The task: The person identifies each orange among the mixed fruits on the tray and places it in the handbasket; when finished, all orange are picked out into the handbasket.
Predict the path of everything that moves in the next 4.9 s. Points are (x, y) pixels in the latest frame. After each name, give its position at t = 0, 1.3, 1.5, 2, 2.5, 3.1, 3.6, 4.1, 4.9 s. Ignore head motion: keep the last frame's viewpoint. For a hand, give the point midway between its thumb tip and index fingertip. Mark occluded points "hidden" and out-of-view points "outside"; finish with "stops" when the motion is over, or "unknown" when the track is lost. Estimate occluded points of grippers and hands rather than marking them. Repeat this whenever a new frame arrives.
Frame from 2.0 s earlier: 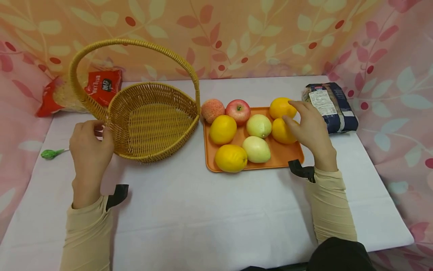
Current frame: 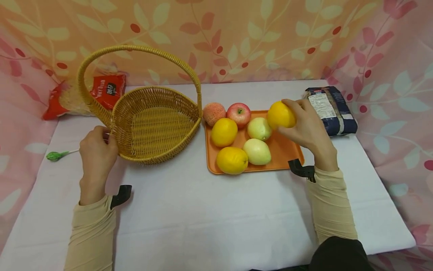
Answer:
orange: (281, 116) (186, 119) (175, 118) (167, 112) (167, 113) (171, 114) (174, 118) (173, 118) (177, 116)
right hand: (281, 113) (183, 118) (173, 116) (164, 110) (165, 111) (169, 109) (173, 113) (170, 112) (208, 102)

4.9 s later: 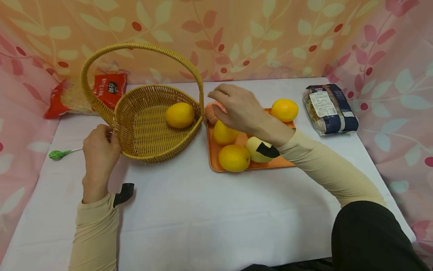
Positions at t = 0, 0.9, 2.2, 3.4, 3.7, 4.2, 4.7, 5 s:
orange: (285, 110) (282, 110) (255, 98) (165, 127) (162, 130) (161, 133) (160, 135) (161, 138)
right hand: (211, 101) (279, 106) (253, 96) (160, 128) (156, 130) (155, 133) (153, 135) (155, 137)

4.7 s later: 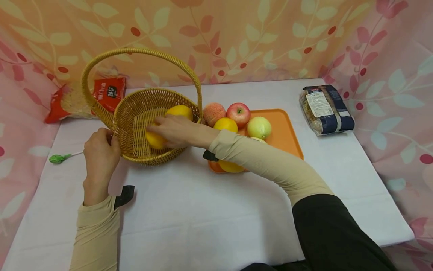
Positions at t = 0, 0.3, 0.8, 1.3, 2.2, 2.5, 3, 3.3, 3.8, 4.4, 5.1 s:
orange: (225, 126) (225, 126) (225, 126) (225, 126) (225, 126) (223, 132) (222, 133) (223, 133) (224, 133) (209, 124) (165, 116)
right hand: (152, 137) (155, 139) (155, 139) (155, 136) (220, 128) (222, 133) (222, 134) (221, 135) (222, 135) (207, 125) (164, 116)

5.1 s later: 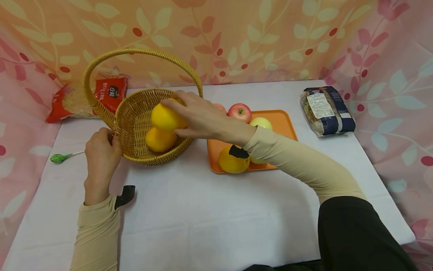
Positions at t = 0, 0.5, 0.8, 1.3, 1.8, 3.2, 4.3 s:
orange: (168, 117) (150, 105) (149, 99) (153, 96) (152, 99) (157, 105) (157, 104)
right hand: (166, 116) (147, 104) (144, 97) (145, 96) (143, 100) (153, 103) (177, 127)

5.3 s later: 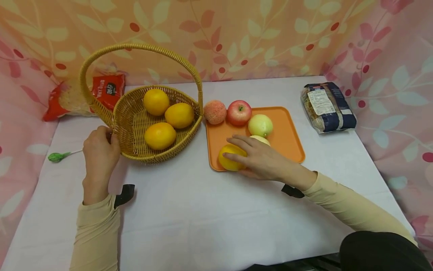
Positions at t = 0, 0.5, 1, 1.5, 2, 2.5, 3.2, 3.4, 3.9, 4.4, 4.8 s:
orange: (232, 157) (231, 158) (231, 157) (225, 153) (207, 133) (172, 115) (140, 107) (136, 107) (137, 110) (138, 116) (141, 121)
right hand: (231, 165) (232, 167) (229, 165) (224, 159) (208, 138) (171, 117) (136, 108) (132, 107) (130, 111) (131, 115) (134, 121)

